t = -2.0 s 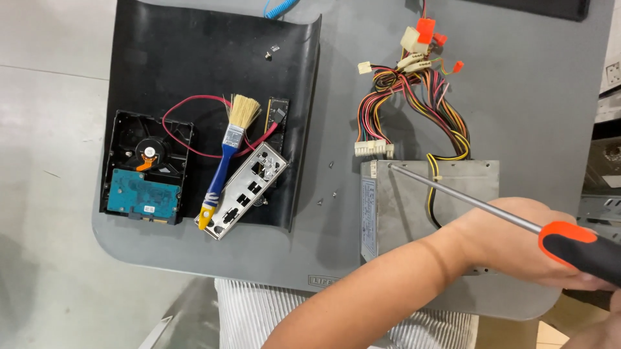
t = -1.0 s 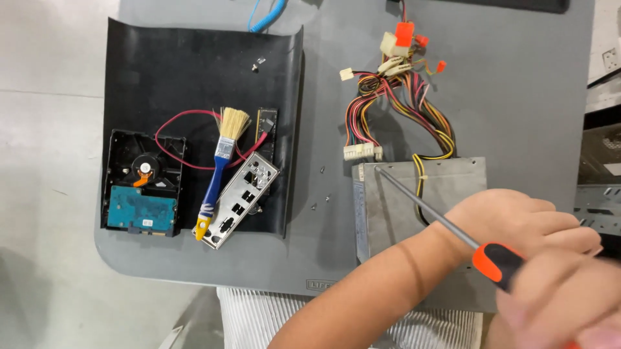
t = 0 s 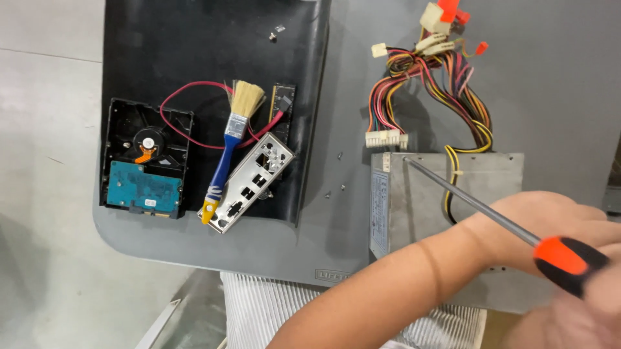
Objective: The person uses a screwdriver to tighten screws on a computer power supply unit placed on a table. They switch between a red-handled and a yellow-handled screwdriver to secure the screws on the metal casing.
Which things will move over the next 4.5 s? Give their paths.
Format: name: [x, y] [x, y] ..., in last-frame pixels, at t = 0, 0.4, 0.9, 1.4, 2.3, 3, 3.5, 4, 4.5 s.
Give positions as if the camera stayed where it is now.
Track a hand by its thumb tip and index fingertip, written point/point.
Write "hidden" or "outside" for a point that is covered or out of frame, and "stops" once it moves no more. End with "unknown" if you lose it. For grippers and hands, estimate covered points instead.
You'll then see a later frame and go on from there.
red and black handled screwdriver: [537, 243] [515, 222] hidden hidden [273, 67] [261, 62] stops
yellow-handled screwdriver: hidden hidden hidden outside outside outside [333, 47] [451, 246] [472, 265]
left hand: [596, 265]/[590, 255] [597, 275]/[605, 258] [582, 241]/[578, 239] [570, 288]/[533, 288] [93, 227]/[127, 225] [105, 213]/[137, 219] [114, 242]/[141, 235] [428, 236]/[434, 215] [388, 186]/[399, 197]
right hand: [427, 308]/[426, 305] [417, 328]/[418, 325] unknown

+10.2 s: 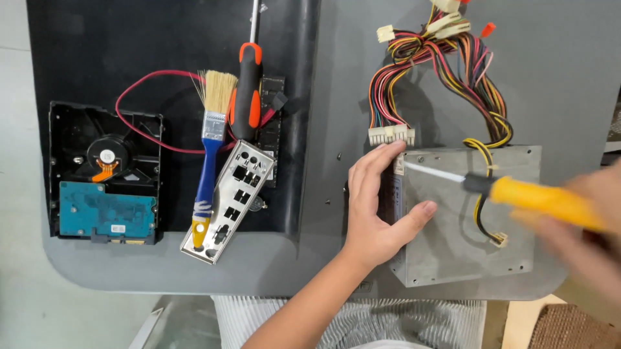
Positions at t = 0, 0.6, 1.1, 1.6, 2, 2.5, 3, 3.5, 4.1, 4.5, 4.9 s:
yellow-handled screwdriver: [509, 191] [424, 146] [435, 151] [483, 173] [531, 196] [524, 185] [515, 181] [515, 197] outside [615, 159] [595, 139]
gray metal power supply with cables: [464, 215] [459, 225] [454, 221] [457, 220] [461, 223] [467, 227] [470, 229] [475, 228] [469, 223] stops
left hand: [431, 206]/[400, 151] [428, 213]/[399, 154] [425, 213]/[394, 155] [424, 207]/[400, 152] [429, 209]/[403, 155] [438, 212]/[412, 157] [440, 215]/[414, 159] [450, 225]/[434, 159] [449, 218]/[434, 153] [480, 175]/[507, 134] [570, 169]/[565, 136]
right hand: [513, 228]/[554, 202] [423, 174]/[446, 153] [428, 177]/[437, 135] unknown

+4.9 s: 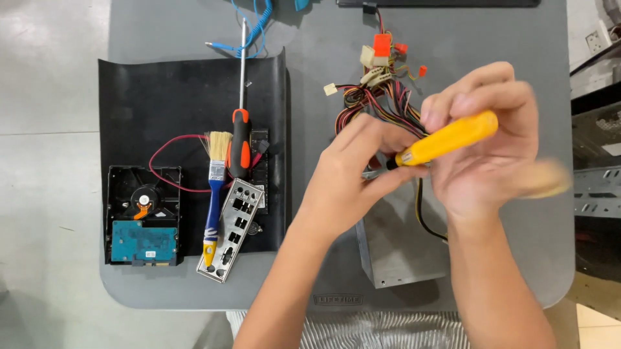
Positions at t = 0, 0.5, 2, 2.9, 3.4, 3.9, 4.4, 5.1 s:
yellow-handled screwdriver: [424, 150] [426, 145] [433, 147] [426, 163] [410, 150] [407, 175] [433, 135] [449, 188]
gray metal power supply with cables: [409, 226] [409, 226] [409, 226] [409, 226] [409, 226] [409, 226] [409, 226] [419, 215]
left hand: [422, 172]/[412, 151] [408, 168]/[415, 143] [412, 171]/[427, 137] [422, 180]/[403, 163] [403, 176]/[406, 147] [396, 188]/[407, 160] [410, 165]/[405, 115] [359, 178]/[365, 173]
right hand: [478, 120]/[463, 119] [468, 124]/[488, 83] [464, 116]/[466, 60] [436, 161]/[466, 129] [464, 143]/[421, 97] [464, 163]/[452, 166] [453, 131]/[448, 93] [474, 179]/[513, 193]

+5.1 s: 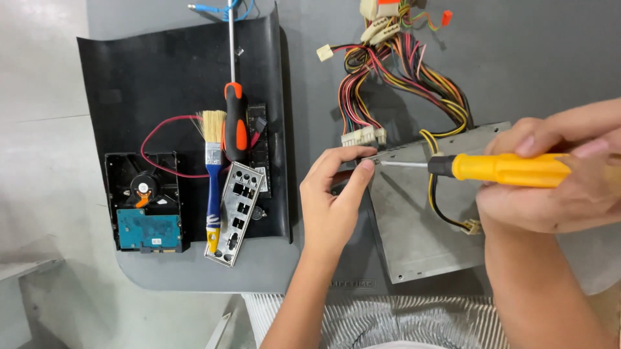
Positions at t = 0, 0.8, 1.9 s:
yellow-handled screwdriver: [480, 168] [458, 162] [473, 165]
left hand: [366, 162]/[374, 156] [368, 170]/[377, 154] [430, 171]/[436, 142]
right hand: [515, 156]/[568, 175] [492, 159]/[512, 124] [513, 154]/[511, 132]

